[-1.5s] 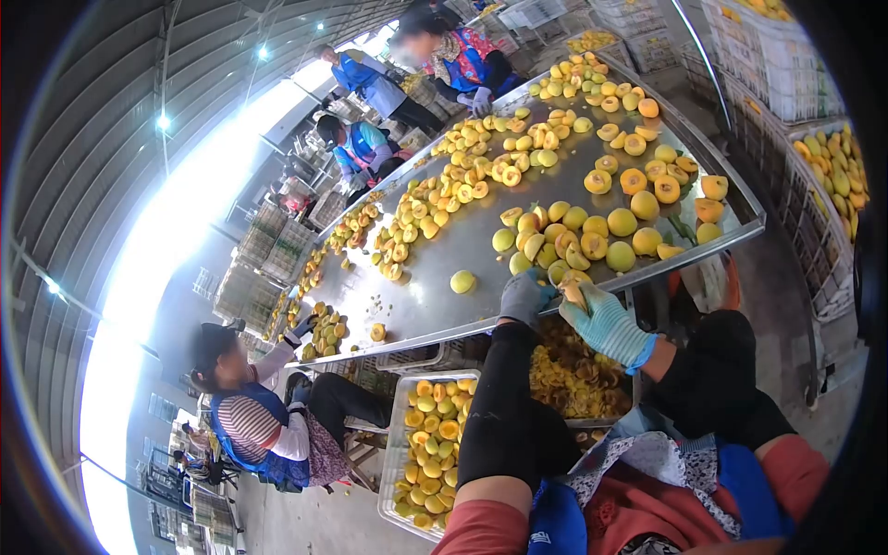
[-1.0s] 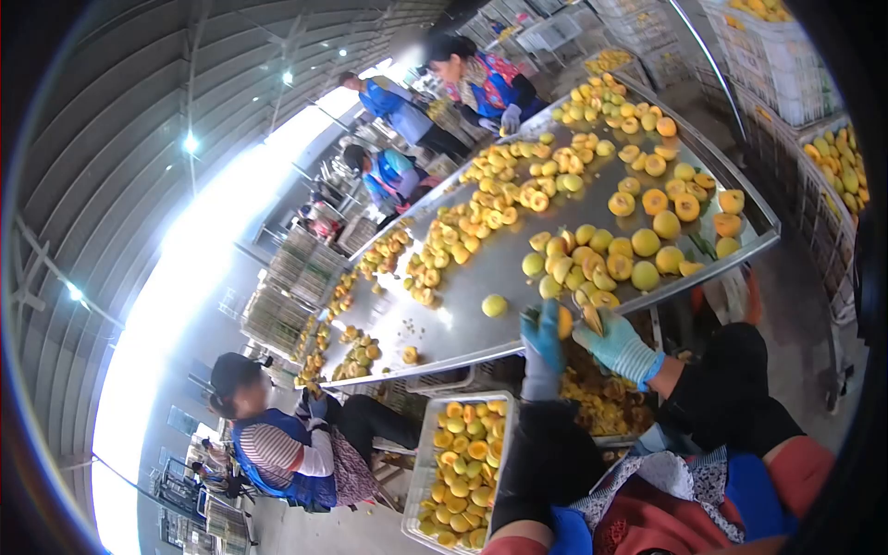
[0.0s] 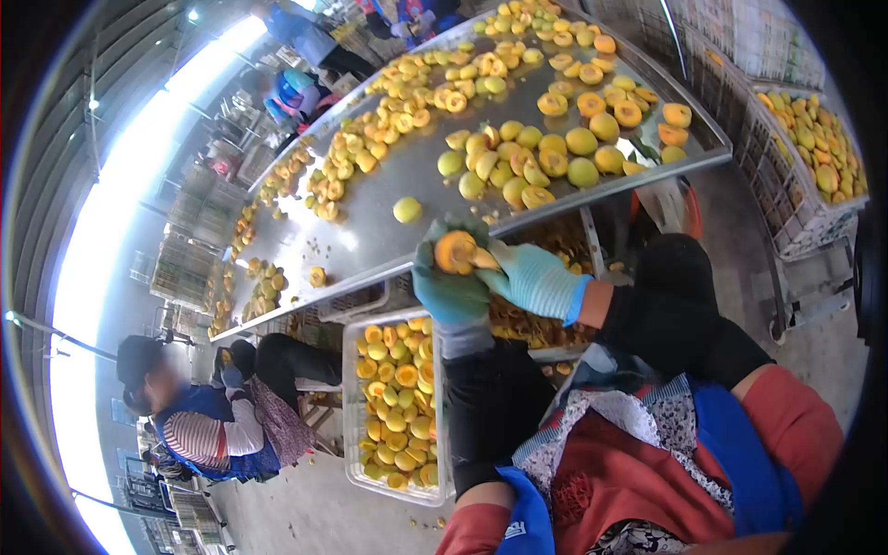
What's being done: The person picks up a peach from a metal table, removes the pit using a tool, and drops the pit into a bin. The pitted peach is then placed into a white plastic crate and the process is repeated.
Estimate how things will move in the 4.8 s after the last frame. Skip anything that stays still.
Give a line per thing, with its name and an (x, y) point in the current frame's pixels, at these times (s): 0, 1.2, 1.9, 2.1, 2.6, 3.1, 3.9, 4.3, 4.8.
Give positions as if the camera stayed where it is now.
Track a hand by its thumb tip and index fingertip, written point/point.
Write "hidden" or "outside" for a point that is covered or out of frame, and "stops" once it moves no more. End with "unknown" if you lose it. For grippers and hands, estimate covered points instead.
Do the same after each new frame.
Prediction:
small pitting knife: (481, 258) (498, 295) (500, 292) (506, 295) (511, 267) (499, 277) (531, 256) (532, 248) (508, 222)
yellow peach half: (455, 253) (482, 278) (485, 277) (486, 279) (410, 287) (477, 252) hidden hidden hidden
yellow peach half: (472, 186) (472, 186) (472, 186) (472, 186) (472, 186) (472, 186) (472, 186) (475, 187) (481, 212)
left hand: (425, 244)/(441, 226) (457, 248)/(490, 267) (453, 250)/(484, 262) (448, 254)/(478, 270) (372, 276)/(389, 269) (436, 231)/(469, 227) (468, 195)/(446, 179) (491, 191)/(471, 176) (442, 191)/(480, 180)
right hand: (483, 277)/(491, 262) (484, 309)/(505, 328) (497, 310)/(515, 331) (503, 314)/(503, 308) (513, 285)/(523, 278) (498, 295)/(508, 304) (536, 270)/(548, 260) (539, 260)/(549, 250) (506, 240)/(516, 226)

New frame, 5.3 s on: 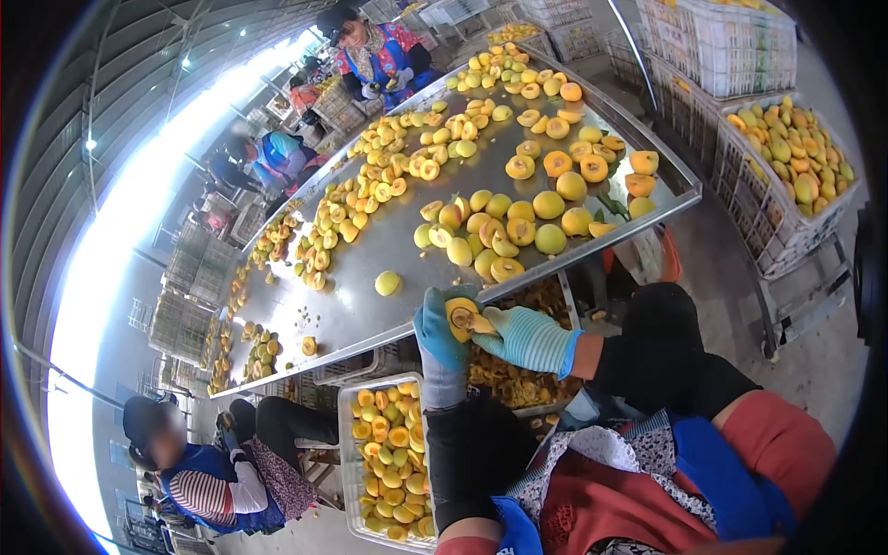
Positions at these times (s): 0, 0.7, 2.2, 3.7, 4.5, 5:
small pitting knife: (480, 323) (476, 327) (489, 312) (493, 352) stops
yellow peach half: (462, 318) (456, 319) (475, 304) (477, 336) (486, 340) (477, 346)
left hand: (444, 291)/(463, 286) (415, 304)/(445, 295) (427, 288)/(463, 268) (442, 312)/(481, 318) (459, 309)/(494, 322) (453, 317)/(491, 330)
right hand: (476, 339)/(486, 324) (471, 341)/(478, 335) (484, 331)/(483, 351) (481, 365)/(505, 385) (486, 376)/(507, 392) (491, 374)/(510, 394)

